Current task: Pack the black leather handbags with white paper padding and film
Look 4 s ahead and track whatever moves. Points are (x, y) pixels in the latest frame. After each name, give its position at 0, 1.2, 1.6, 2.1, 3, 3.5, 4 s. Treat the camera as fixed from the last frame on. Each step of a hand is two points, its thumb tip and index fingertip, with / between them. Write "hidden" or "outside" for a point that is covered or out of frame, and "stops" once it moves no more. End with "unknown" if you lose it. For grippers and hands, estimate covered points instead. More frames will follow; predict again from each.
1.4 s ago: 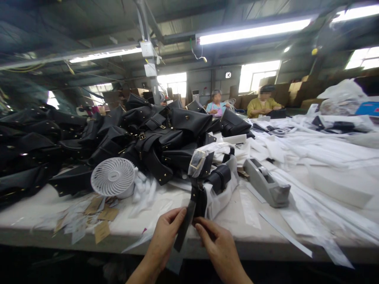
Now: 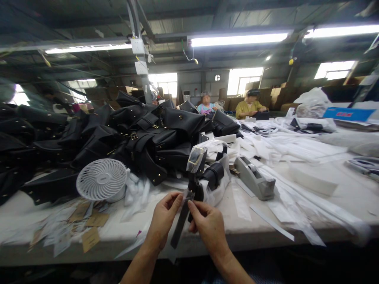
black leather handbag with white wrapping: (210, 181) (207, 178) (207, 182) (204, 178) (203, 176) (205, 178) (206, 179)
translucent film sleeve: (179, 227) (178, 221) (176, 227) (180, 214) (184, 206) (178, 225) (175, 238)
left hand: (183, 195)/(184, 193) (183, 194)/(182, 193) (182, 197)/(184, 195) (182, 199)/(182, 199) (183, 214)/(189, 202) (168, 255)/(174, 246) (177, 208)/(181, 213)
right hand: (188, 201)/(184, 204) (185, 199)/(184, 209) (184, 197)/(185, 209) (184, 194)/(188, 211) (184, 196)/(187, 212) (186, 197)/(188, 214) (187, 197)/(192, 216)

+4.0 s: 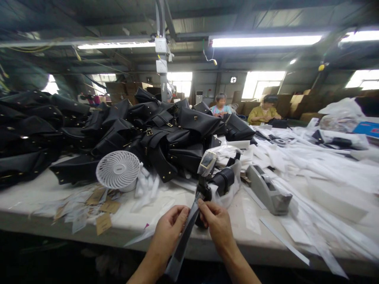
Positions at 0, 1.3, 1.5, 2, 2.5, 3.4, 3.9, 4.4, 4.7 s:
translucent film sleeve: (184, 238) hidden hidden hidden hidden (195, 241) (195, 236) (197, 237) (197, 240)
piece of clear tape: hidden (277, 182) (281, 182) (288, 202) (267, 209) (201, 213) (203, 214) (203, 213) (203, 216)
right hand: (199, 199)/(202, 219) (280, 183)/(279, 188) (286, 183)/(283, 187) (290, 198)/(288, 203) (269, 206)/(267, 212) (201, 208)/(208, 221) (204, 216)/(200, 220) (204, 221)/(200, 226) (210, 219)/(205, 225)

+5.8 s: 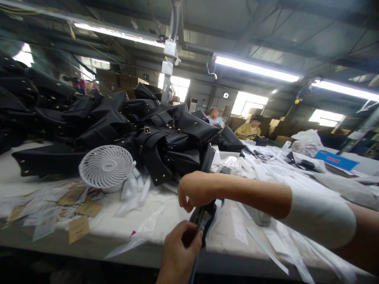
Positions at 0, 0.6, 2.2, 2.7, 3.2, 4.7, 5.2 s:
black leather handbag with white wrapping: (208, 211) (214, 205) (214, 203) (208, 201) (199, 197) (185, 208) (182, 211)
translucent film sleeve: (197, 241) (196, 228) (191, 241) (195, 219) hidden hidden hidden
left hand: (201, 230)/(200, 236) (200, 230)/(199, 234) (193, 254)/(191, 253) (206, 222)/(190, 203) (186, 204)/(179, 195) (184, 226)/(173, 211) unknown
right hand: (194, 209)/(189, 211) (200, 213)/(199, 217) (242, 202)/(236, 198) (233, 194)/(228, 177) (234, 193)/(231, 182) (202, 252)/(208, 230) (240, 217)/(241, 216)

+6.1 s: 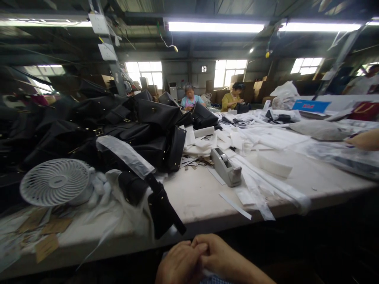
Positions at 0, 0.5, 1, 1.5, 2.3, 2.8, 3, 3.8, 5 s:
translucent film sleeve: (204, 272) (124, 281) (139, 253) (155, 261) (178, 273) (179, 269) stops
left hand: (204, 272)/(207, 251) (114, 273)/(119, 263) (132, 255)/(139, 251) unknown
right hand: (196, 265)/(194, 262) (172, 214)/(173, 200) (161, 216)/(165, 192) (175, 228)/(170, 230) (169, 234)/(167, 233) (171, 234)/(167, 232) (171, 233)/(167, 230) (170, 234)/(167, 233) (171, 233)/(168, 233)

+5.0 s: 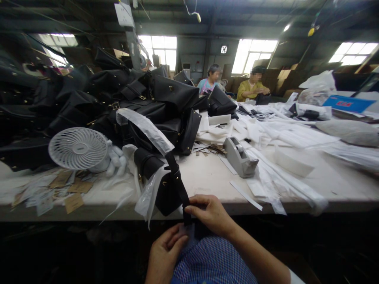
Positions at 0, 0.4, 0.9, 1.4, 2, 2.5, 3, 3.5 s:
translucent film sleeve: (187, 238) (186, 234) (193, 221) (192, 213) (183, 213) (181, 211) (181, 207) (179, 204)
left hand: (189, 236)/(184, 226) (187, 220)/(184, 211) (180, 195)/(176, 190) (172, 189)/(169, 185) (175, 194)/(171, 193) (176, 196)/(172, 195) (178, 205)/(181, 194) (179, 221)/(185, 204)
right hand: (185, 209)/(182, 209) (187, 206)/(182, 205) (189, 201)/(184, 199) (181, 188)/(176, 194) (175, 187)/(175, 198) (172, 186)/(175, 200) (173, 183)/(178, 201) (171, 187)/(174, 202)

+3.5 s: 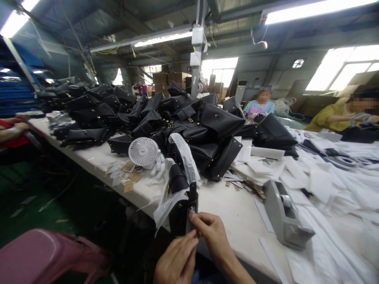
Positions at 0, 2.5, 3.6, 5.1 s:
translucent film sleeve: (192, 233) (191, 232) (189, 239) (190, 247)
piece of clear tape: hidden (254, 236) (187, 220) (193, 222)
left hand: (188, 248)/(197, 237) (196, 228)/(189, 223) (191, 227)/(184, 218) (194, 231)/(191, 220)
right hand: (190, 213)/(189, 227) (257, 233)/(254, 240) (186, 217)/(196, 229) (184, 222)/(188, 235)

